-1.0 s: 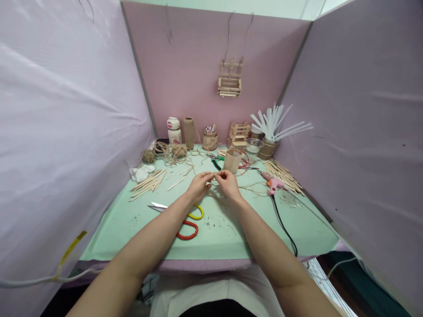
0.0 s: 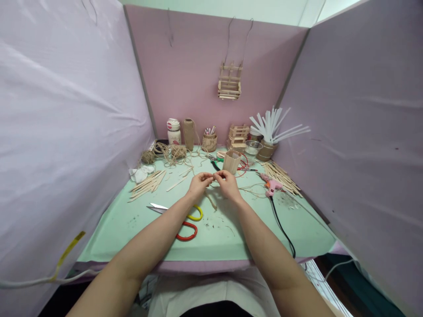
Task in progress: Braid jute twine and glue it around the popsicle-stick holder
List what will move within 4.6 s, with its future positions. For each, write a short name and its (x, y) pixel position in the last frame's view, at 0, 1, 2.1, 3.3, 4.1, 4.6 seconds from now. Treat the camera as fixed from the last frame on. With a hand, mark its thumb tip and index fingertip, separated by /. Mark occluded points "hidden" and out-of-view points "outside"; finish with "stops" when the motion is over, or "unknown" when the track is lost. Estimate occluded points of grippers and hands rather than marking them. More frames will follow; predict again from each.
right hand: (215, 174)/(214, 176) (224, 169)/(220, 169) (219, 175)/(217, 164) (214, 174)/(214, 177) stops

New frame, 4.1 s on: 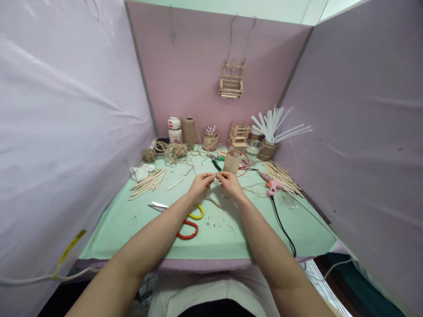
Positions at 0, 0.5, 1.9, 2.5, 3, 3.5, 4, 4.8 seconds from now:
jute twine braid with loose strands: (216, 175) (214, 174) (221, 180) (218, 176) (217, 175) (220, 180) (225, 183) (213, 175)
left hand: (217, 176)/(216, 178) (214, 174)/(214, 175) (219, 181)/(215, 179) (218, 177)/(216, 180) (216, 174)/(216, 176) (222, 181)/(220, 183) (224, 184)/(224, 185) (215, 175)/(215, 177)
right hand: (216, 174)/(215, 177) (216, 173)/(213, 175) (223, 171)/(223, 174) (223, 168)/(223, 171) (223, 166)/(221, 173) (220, 169)/(221, 174) (226, 166)/(227, 174) (217, 175)/(212, 174)

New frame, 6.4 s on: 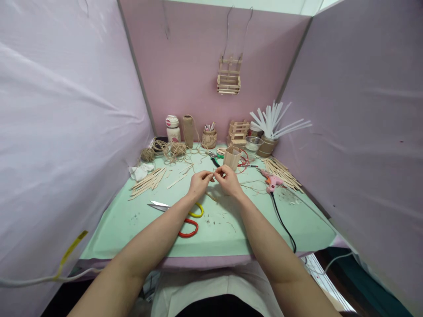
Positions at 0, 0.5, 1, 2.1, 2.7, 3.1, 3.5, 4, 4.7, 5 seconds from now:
right hand: (216, 173)/(216, 175) (216, 170)/(218, 172) (215, 170)/(216, 173) (214, 172)/(214, 177) (215, 172)/(213, 173) (214, 173)/(213, 177) (215, 171)/(215, 174) (223, 166)/(222, 169) (218, 166)/(215, 173) (217, 168)/(218, 171)

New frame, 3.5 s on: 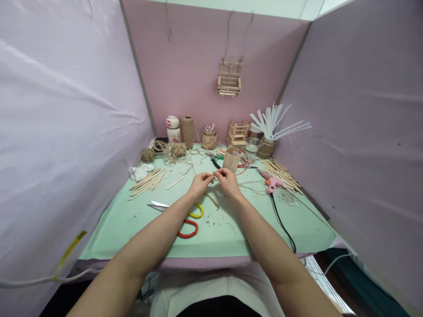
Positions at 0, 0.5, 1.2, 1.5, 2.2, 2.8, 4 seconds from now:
right hand: (216, 172)/(216, 175) (223, 167)/(222, 170) (218, 166)/(215, 174) (217, 169)/(218, 172) (220, 167)/(219, 175) (215, 172)/(214, 174) (215, 171)/(220, 169)

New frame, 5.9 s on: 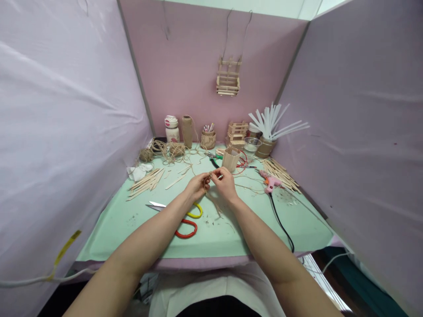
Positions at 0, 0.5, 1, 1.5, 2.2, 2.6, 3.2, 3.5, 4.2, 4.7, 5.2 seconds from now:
jute twine braid with loose strands: (210, 177) (215, 178) (219, 174) (215, 175) (218, 177) (212, 175) (217, 173) (215, 172) (213, 173) stops
left hand: (212, 173)/(211, 175) (216, 177)/(214, 183) (217, 178)/(219, 180) (215, 175)/(217, 175) (218, 177)/(220, 178) (215, 175)/(215, 176) (216, 175)/(217, 178) (215, 174)/(215, 179) (214, 173)/(213, 175) stops
right hand: (213, 173)/(212, 175) (215, 171)/(216, 175) (222, 166)/(223, 169) (219, 165)/(216, 173) (219, 167)/(219, 173) (214, 173)/(213, 173) (216, 169)/(217, 174) (215, 170)/(216, 174) stops

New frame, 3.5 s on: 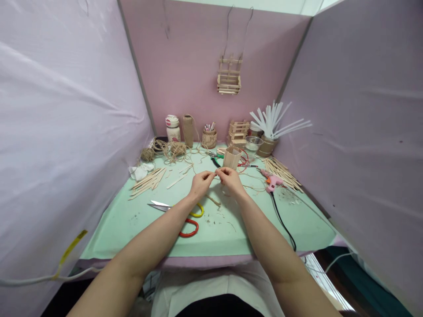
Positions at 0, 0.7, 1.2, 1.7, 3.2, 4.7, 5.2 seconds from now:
jute twine braid with loose strands: (216, 172) (214, 172) (214, 172) (212, 173) (218, 175) (222, 179) (218, 176)
left hand: (216, 173)/(216, 178) (215, 173)/(214, 174) (214, 173)/(212, 173) (214, 173)/(213, 174) (219, 174)/(219, 177) (224, 180)/(224, 185) (218, 174)/(219, 178)
right hand: (216, 169)/(217, 173) (215, 170)/(215, 174) (214, 171)/(213, 174) (214, 172)/(214, 174) (222, 163)/(220, 173) (224, 167)/(226, 172) (219, 169)/(219, 177)

